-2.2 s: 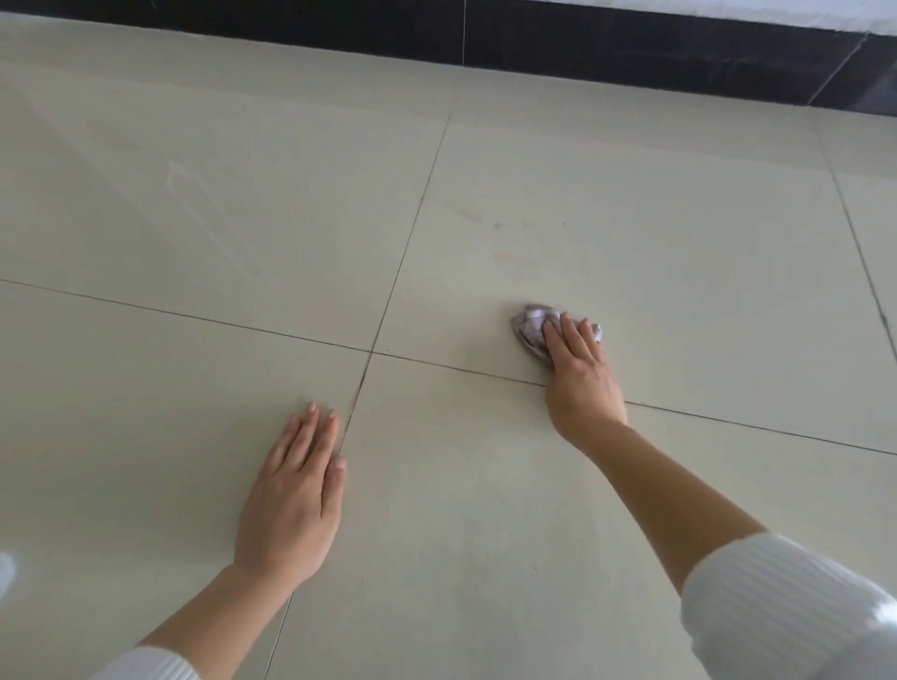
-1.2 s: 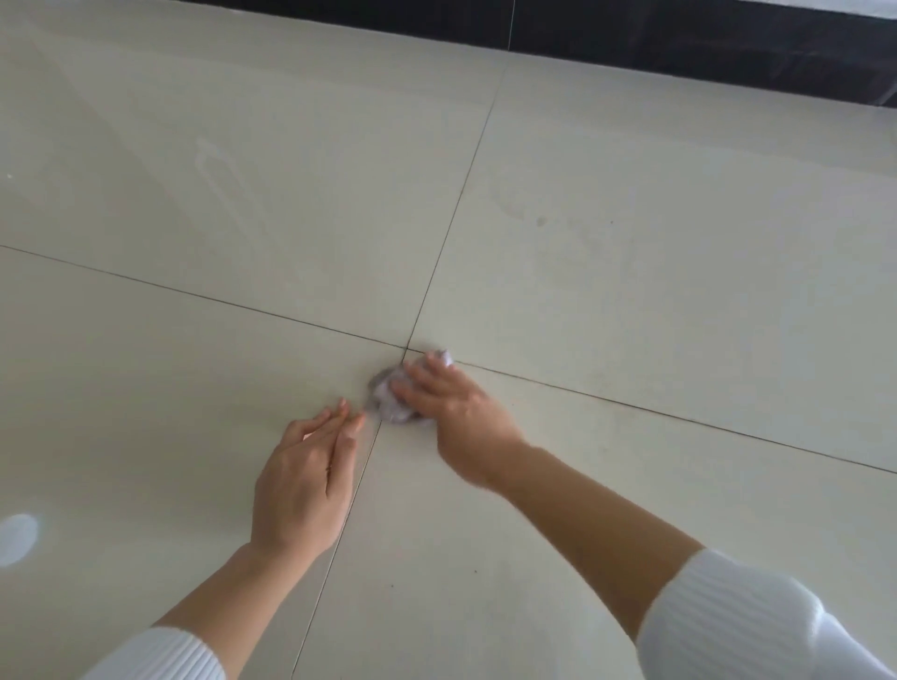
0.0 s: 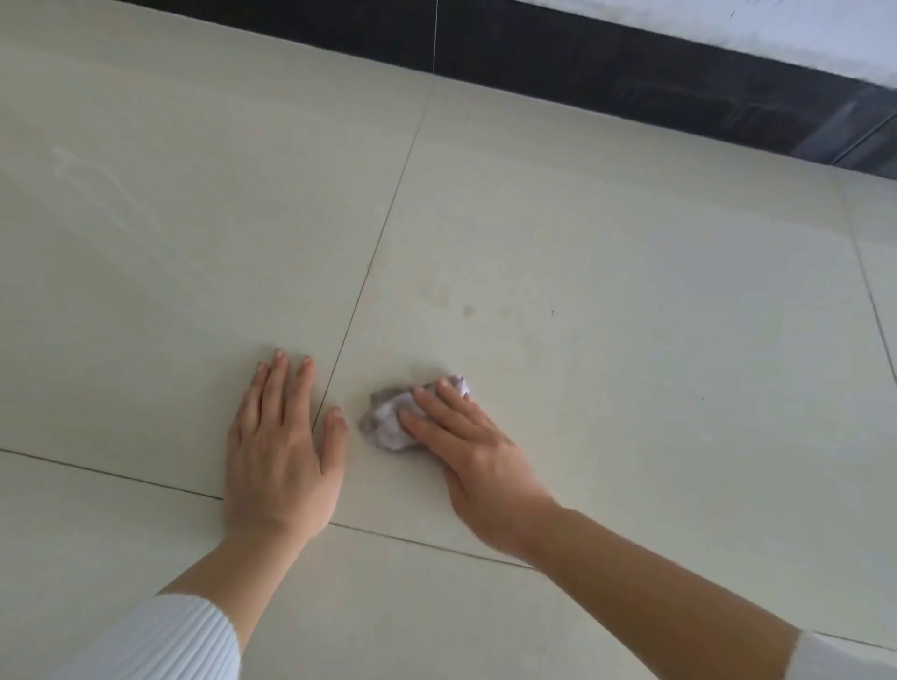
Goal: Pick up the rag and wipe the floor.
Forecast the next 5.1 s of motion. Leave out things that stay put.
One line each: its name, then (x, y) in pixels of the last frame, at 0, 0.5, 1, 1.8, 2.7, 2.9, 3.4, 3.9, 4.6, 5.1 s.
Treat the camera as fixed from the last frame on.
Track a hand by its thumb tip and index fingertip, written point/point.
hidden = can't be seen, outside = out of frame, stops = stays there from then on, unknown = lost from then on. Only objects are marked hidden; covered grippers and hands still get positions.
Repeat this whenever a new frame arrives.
small gray rag: (409, 415) (551, 212) (516, 256) (321, 498) (412, 465) (342, 407) (162, 517) (110, 405) (293, 228) (331, 227)
left hand: (331, 412)/(304, 365) (331, 411)/(304, 365) (328, 412)/(302, 369) (277, 420)/(289, 367) (72, 449)/(133, 370) (52, 456)/(113, 368) (19, 395)/(33, 339) outside/(2, 327) stops
right hand: (452, 442)/(408, 405) (543, 245)/(555, 196) (564, 285)/(519, 239) (360, 566)/(310, 483) (404, 536)/(433, 444) (346, 468)/(352, 386) (217, 558)/(171, 504) (148, 447)/(120, 399) (297, 264)/(301, 218) (343, 265)/(336, 213)

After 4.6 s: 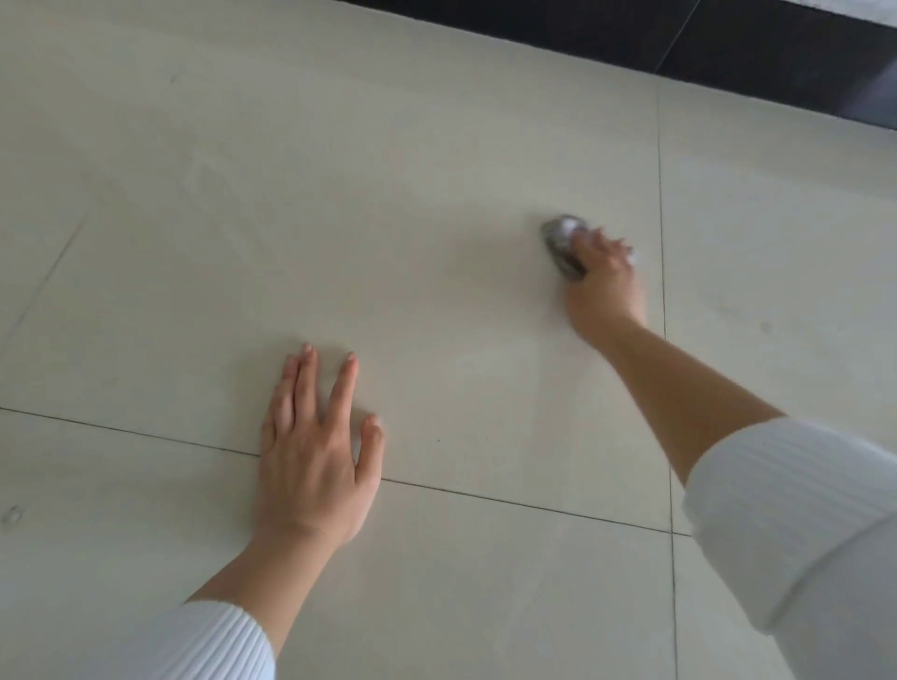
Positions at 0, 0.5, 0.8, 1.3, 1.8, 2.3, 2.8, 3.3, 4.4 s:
small gray rag: (576, 245) (611, 243) (484, 203) (568, 201) (420, 360) (427, 354) outside (501, 427) outside
left hand: (367, 417)/(345, 360) (366, 418)/(343, 361) (366, 420)/(343, 363) (367, 420)/(344, 363) (366, 418)/(334, 357) (374, 418)/(331, 353) (340, 461)/(310, 396) (290, 629)/(280, 505) outside/(218, 600)
right hand: (587, 283)/(578, 234) (631, 283)/(611, 228) (487, 233)/(476, 195) (573, 240)/(574, 188) (482, 367)/(421, 351) (473, 386)/(425, 343) outside (528, 478)/(503, 400) outside

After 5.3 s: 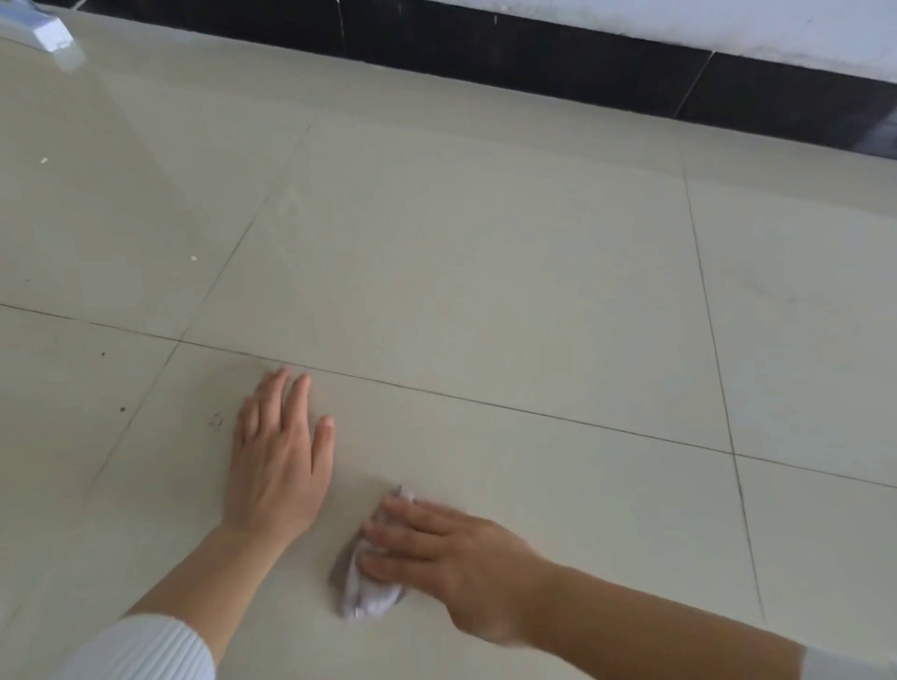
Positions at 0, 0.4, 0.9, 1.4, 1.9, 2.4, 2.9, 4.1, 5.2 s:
small gray rag: (373, 564) (529, 265) (378, 329) (320, 233) (382, 482) (604, 391) (385, 676) (493, 575) hidden
left hand: (323, 420)/(300, 388) (346, 361)/(319, 326) (342, 362)/(322, 330) (338, 358)/(311, 324) (331, 365)/(307, 330) (334, 572)/(315, 518) (329, 559)/(319, 505) (427, 626)/(439, 584) unknown
right hand: (439, 569)/(374, 551) (560, 291)/(539, 242) (435, 338)/(375, 322) (346, 242)/(311, 219) (452, 516)/(373, 487) (638, 438)/(612, 371) outside/(381, 671) (522, 549)/(524, 529) unknown

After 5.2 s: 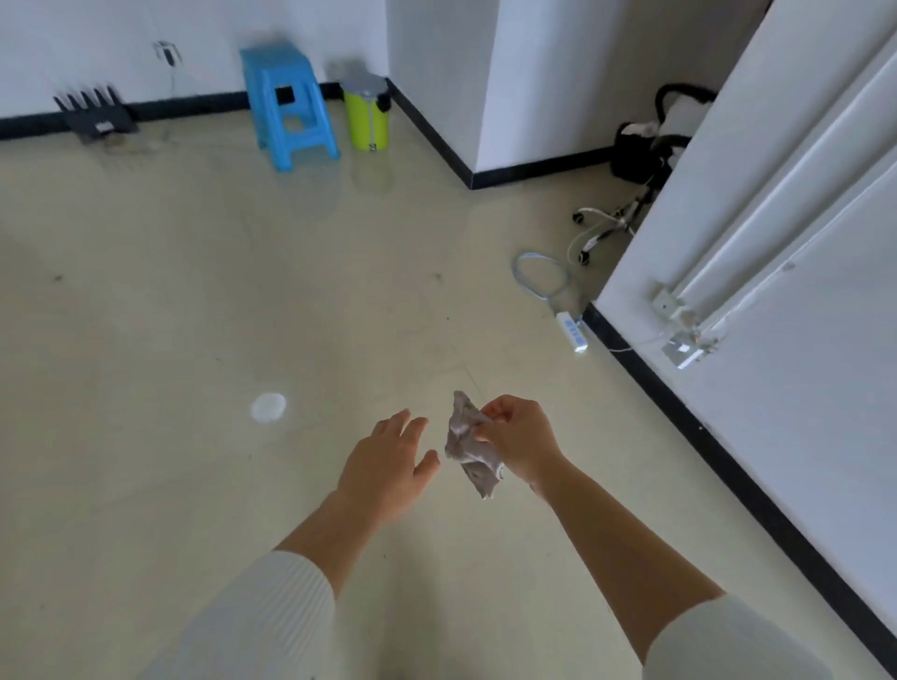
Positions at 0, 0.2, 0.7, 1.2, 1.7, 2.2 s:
small gray rag: (474, 443) (397, 331) (337, 109) (295, 8) outside outside
left hand: (437, 445)/(425, 412) (349, 332)/(342, 305) (306, 104)/(293, 95) outside outside outside
right hand: (480, 437)/(477, 428) (402, 319)/(398, 314) (339, 92)/(337, 95) outside outside outside

